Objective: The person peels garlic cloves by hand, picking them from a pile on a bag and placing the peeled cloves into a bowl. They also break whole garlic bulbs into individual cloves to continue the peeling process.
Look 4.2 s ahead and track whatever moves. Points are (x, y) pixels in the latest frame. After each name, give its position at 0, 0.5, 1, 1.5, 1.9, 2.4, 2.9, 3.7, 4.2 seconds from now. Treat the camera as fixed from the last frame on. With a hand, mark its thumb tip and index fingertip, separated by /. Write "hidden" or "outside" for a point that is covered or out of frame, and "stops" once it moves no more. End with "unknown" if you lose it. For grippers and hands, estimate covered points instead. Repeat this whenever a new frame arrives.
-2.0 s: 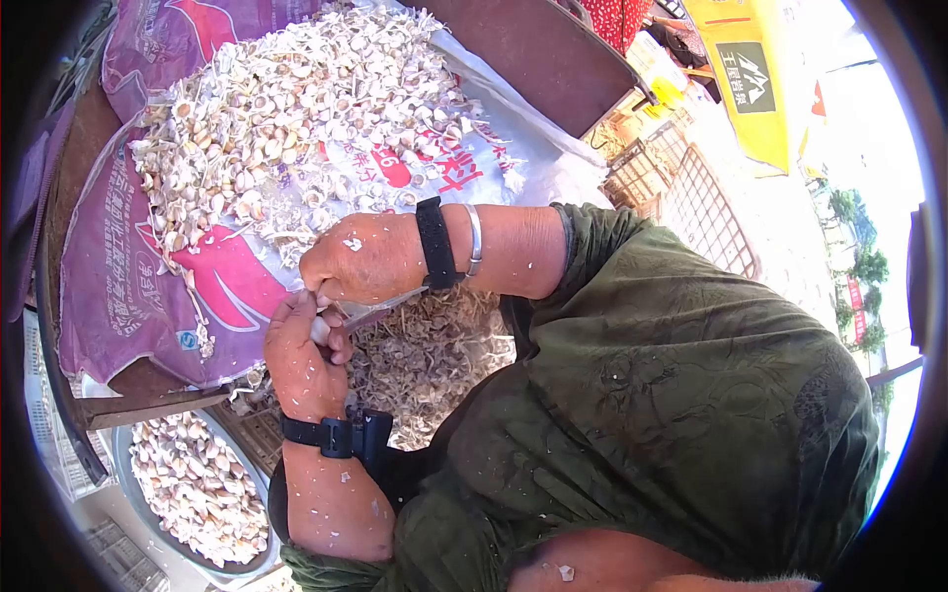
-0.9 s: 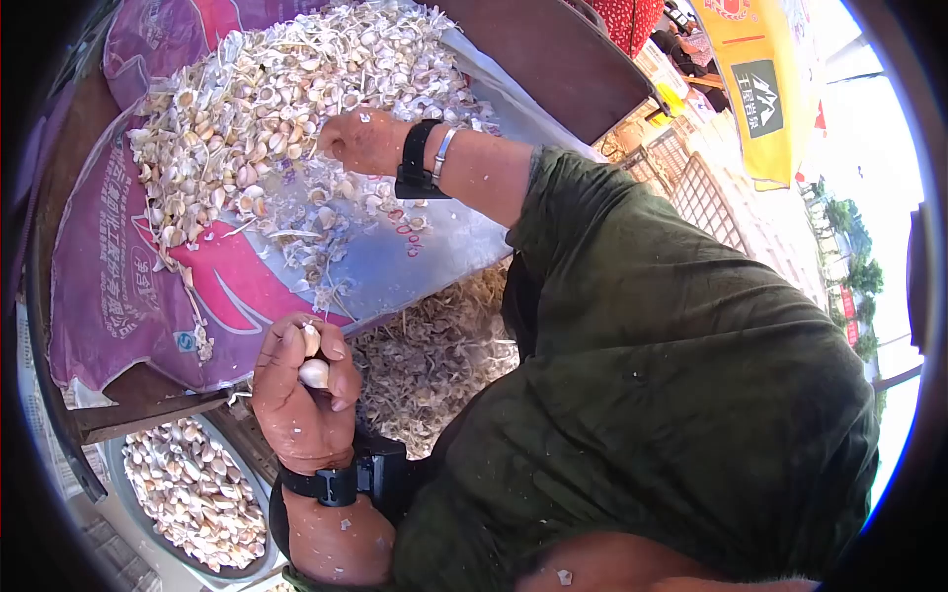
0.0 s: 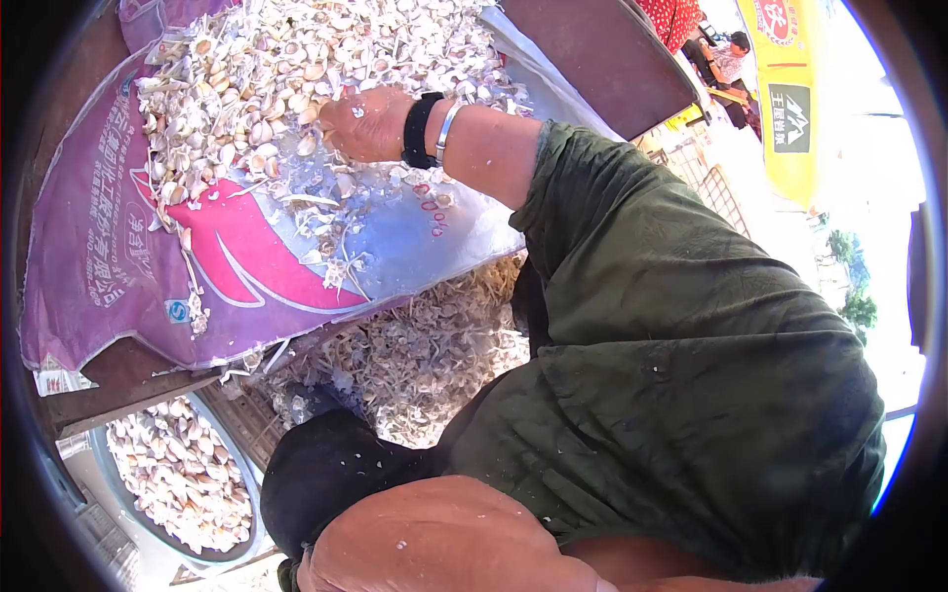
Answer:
white garlic clove: hidden hidden (382, 523) (382, 382) (390, 393) (365, 389) (360, 393) (350, 399) (340, 392)
tan garlic clove: hidden hidden (377, 495) (387, 354) hidden hidden hidden (341, 349) (338, 347)
cream garlic clove: hidden (327, 216) (432, 343) (409, 356) (399, 362) (364, 359) hidden hidden hidden
pale garlic clove: hidden hidden hidden hidden hidden hidden outside (349, 373) (336, 372)
left hand: outside outside (314, 469)/(389, 481) (351, 321)/(383, 329) (362, 322)/(410, 320) (352, 324)/(378, 324) (354, 329)/(388, 324) (292, 326)/(348, 308) (305, 322)/(342, 306)
right hand: (341, 137)/(341, 133) (326, 216)/(333, 215) (445, 345)/(419, 330) (647, 571)/(606, 579) (366, 204)/(367, 211) (346, 194)/(341, 184) outside (329, 216)/(325, 207) (309, 158)/(312, 152)

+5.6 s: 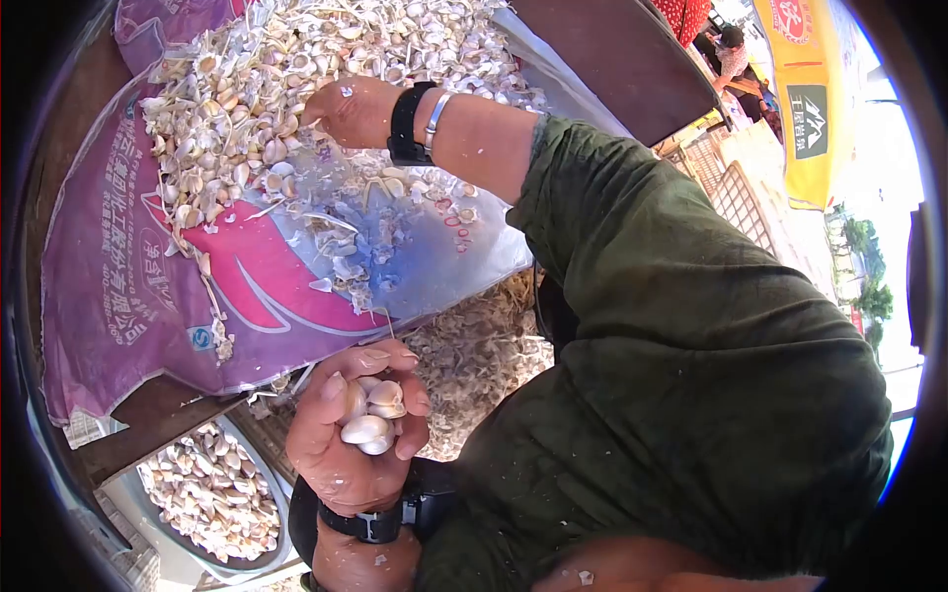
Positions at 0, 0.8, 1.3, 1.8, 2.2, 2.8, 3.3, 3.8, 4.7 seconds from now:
ivory garlic clove: hidden outside outside (395, 419) (375, 409) (387, 424) (381, 425) (374, 427) hidden
pinkish white garlic clove: hidden hidden hidden hidden (307, 285) (349, 404) (426, 541) (341, 442) hidden
left hand: (315, 378)/(367, 357) (342, 384)/(378, 362) (307, 389)/(363, 350) (320, 383)/(376, 366) (306, 373)/(351, 356) (314, 381)/(366, 371) (311, 395)/(372, 369) (297, 393)/(352, 376) (303, 419)/(358, 398)
right hand: (327, 129)/(314, 130) outside outside (324, 181)/(306, 187) (310, 300)/(305, 293) outside (467, 574)/(423, 567) (292, 175)/(284, 170) (499, 568)/(440, 571)

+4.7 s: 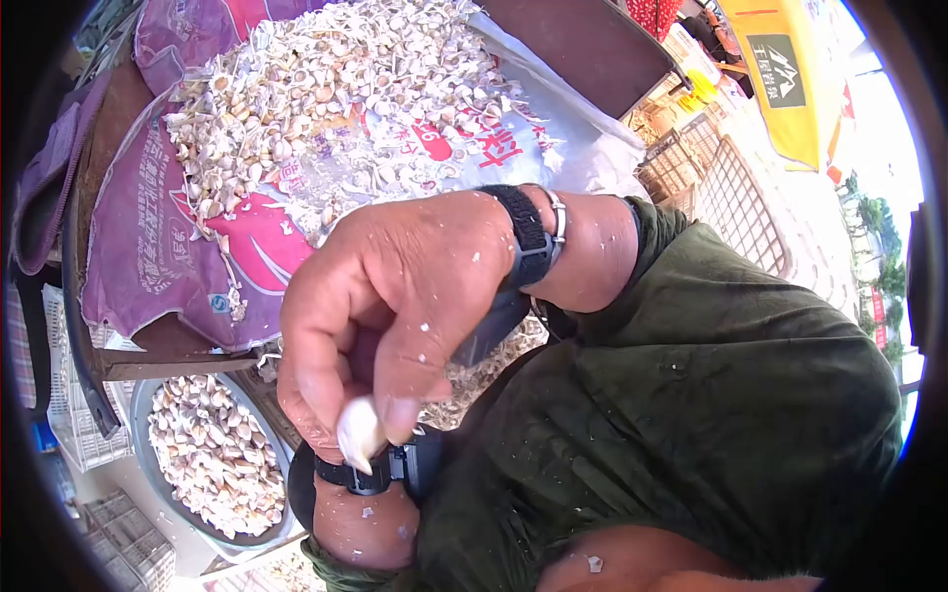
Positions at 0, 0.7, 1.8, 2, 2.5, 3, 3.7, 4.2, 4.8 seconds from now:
pointed white garlic clove: (358, 434) hidden (341, 351) (345, 341) (348, 332) (340, 332) (344, 336) (348, 341) (355, 348)
small pinkish garlic clove: hidden hidden hidden hidden hidden (326, 318) (329, 321) (334, 325) (340, 331)
papery white garlic clove: hidden hidden hidden hidden hidden hidden (290, 167) (318, 438) hidden
left hand: (285, 328)/(330, 310) (185, 499)/(185, 463) (310, 307)/(327, 307) (312, 297)/(334, 294) (309, 286)/(338, 282) (301, 288)/(330, 287) (306, 288)/(334, 289) (328, 284)/(357, 272) (327, 299)/(351, 300)
right hand: (403, 427)/(350, 422) (549, 567)/(530, 561) (329, 216)/(329, 213) (328, 221)/(326, 218) (333, 227)/(326, 221) (296, 150)/(289, 147) (306, 174)/(293, 166) (365, 444)/(295, 424) outside

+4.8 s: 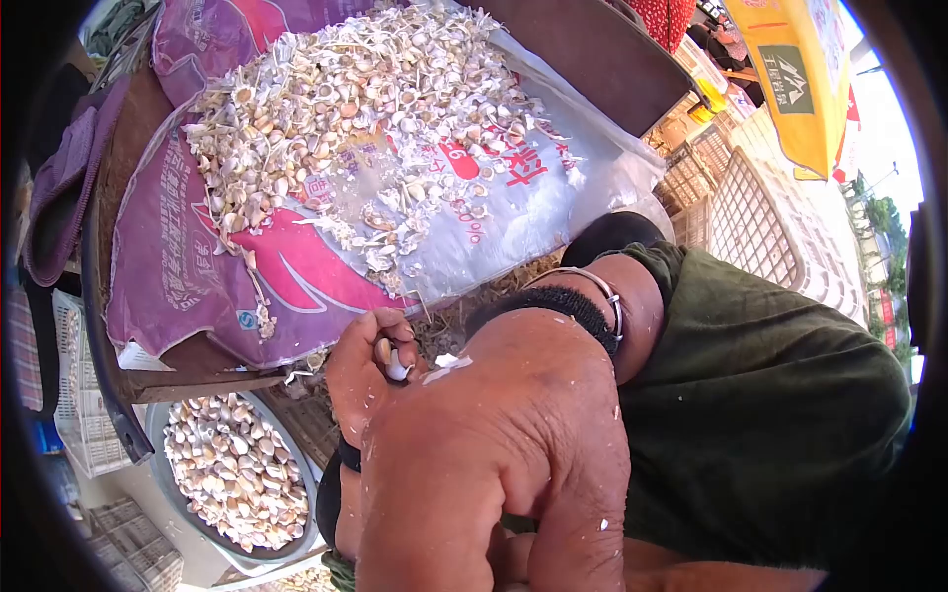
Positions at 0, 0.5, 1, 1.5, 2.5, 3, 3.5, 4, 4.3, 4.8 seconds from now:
pointed white garlic clove: (397, 367) (398, 361) (395, 356) (392, 350) (388, 342) hidden hidden hidden hidden hidden
small pinkish garlic clove: (382, 351) (383, 346) (384, 358) (384, 372) (382, 361) hidden hidden hidden hidden hidden
purplish garlic clove: hidden hidden hidden hidden (343, 243) (392, 315) hidden hidden hidden (381, 334)
left hand: (369, 318)/(393, 320) (365, 313)/(393, 315) (374, 314)/(407, 319) (342, 314)/(378, 301) (351, 299)/(374, 294) (363, 304)/(383, 286) (374, 309)/(397, 296) (372, 305)/(396, 297) (366, 308)/(397, 302) (330, 312)/(381, 298)
right hand: outside (668, 529)/(557, 567) (583, 469)/(494, 469) (353, 272)/(345, 264) (348, 244)/(339, 239) (393, 317)/(371, 300) (610, 495)/(550, 494) (604, 382)/(544, 372) (542, 409)/(494, 384) (334, 176)/(330, 176)

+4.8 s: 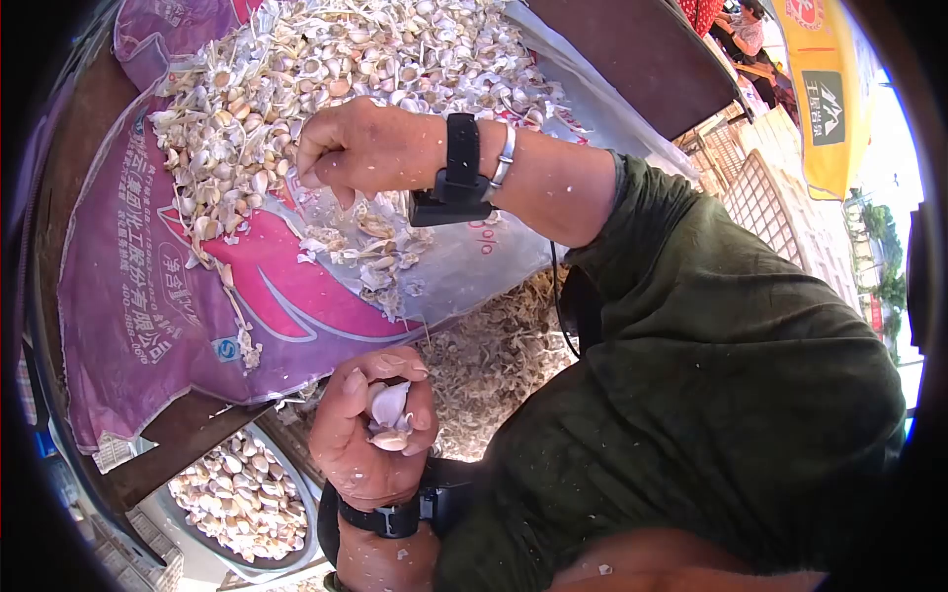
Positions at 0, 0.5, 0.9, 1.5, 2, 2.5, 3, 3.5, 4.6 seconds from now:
white garlic clove: hidden hidden (325, 246) (376, 408) (371, 406) hidden hidden hidden hidden
white garlic clove: hidden hidden hidden hidden hidden (322, 215) (358, 408) (415, 536) (415, 587)
left hand: (325, 376)/(387, 359) (363, 380)/(400, 358) (376, 370)/(397, 357) (318, 380)/(378, 371) (326, 380)/(395, 381) (332, 380)/(365, 388) (197, 533)/(189, 508) (408, 559)/(406, 514) (403, 587)/(402, 573)
right hand: (319, 184)/(315, 183) (324, 195)/(312, 190) (343, 263)/(324, 238) (304, 174)/(304, 175) (313, 161)/(309, 159) (328, 210)/(327, 206) (378, 404)/(369, 394) (440, 544)/(435, 527) outside/(431, 585)

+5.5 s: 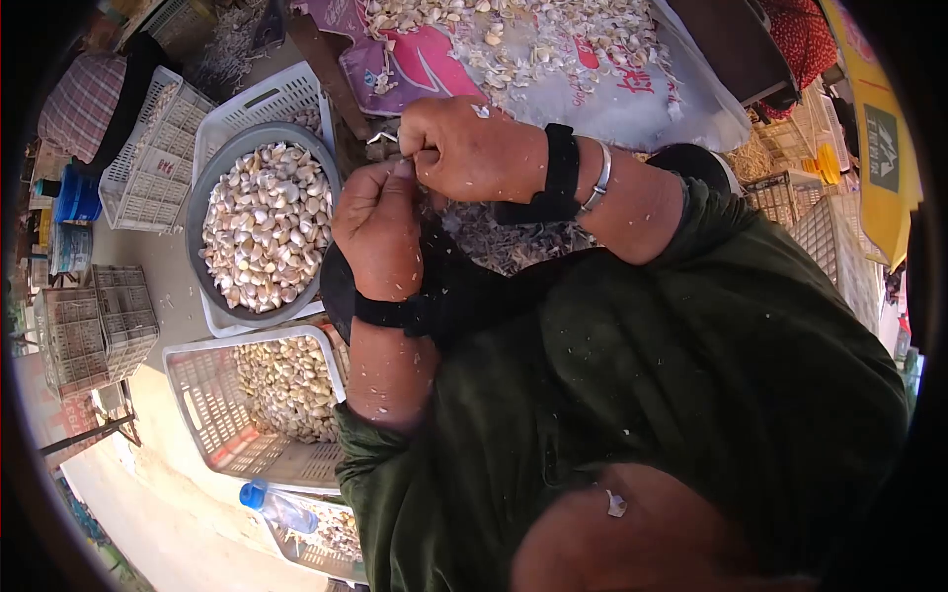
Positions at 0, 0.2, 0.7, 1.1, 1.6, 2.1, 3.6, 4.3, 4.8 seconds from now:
left hand: (399, 169)/(408, 167) (405, 173)/(407, 174) (242, 204)/(244, 193) (247, 265)/(237, 260) (239, 286)/(230, 279) (222, 293)/(231, 278) (273, 255)/(230, 259) (272, 211)/(234, 190) (255, 211)/(232, 203)
right hand: (425, 157)/(421, 154) (418, 163)/(415, 165) (448, 193)/(444, 193) (470, 218)/(463, 215) (473, 228)/(469, 224) (476, 232)/(468, 227) (485, 233)/(476, 228) (504, 146)/(498, 150) (489, 41)/(488, 39)

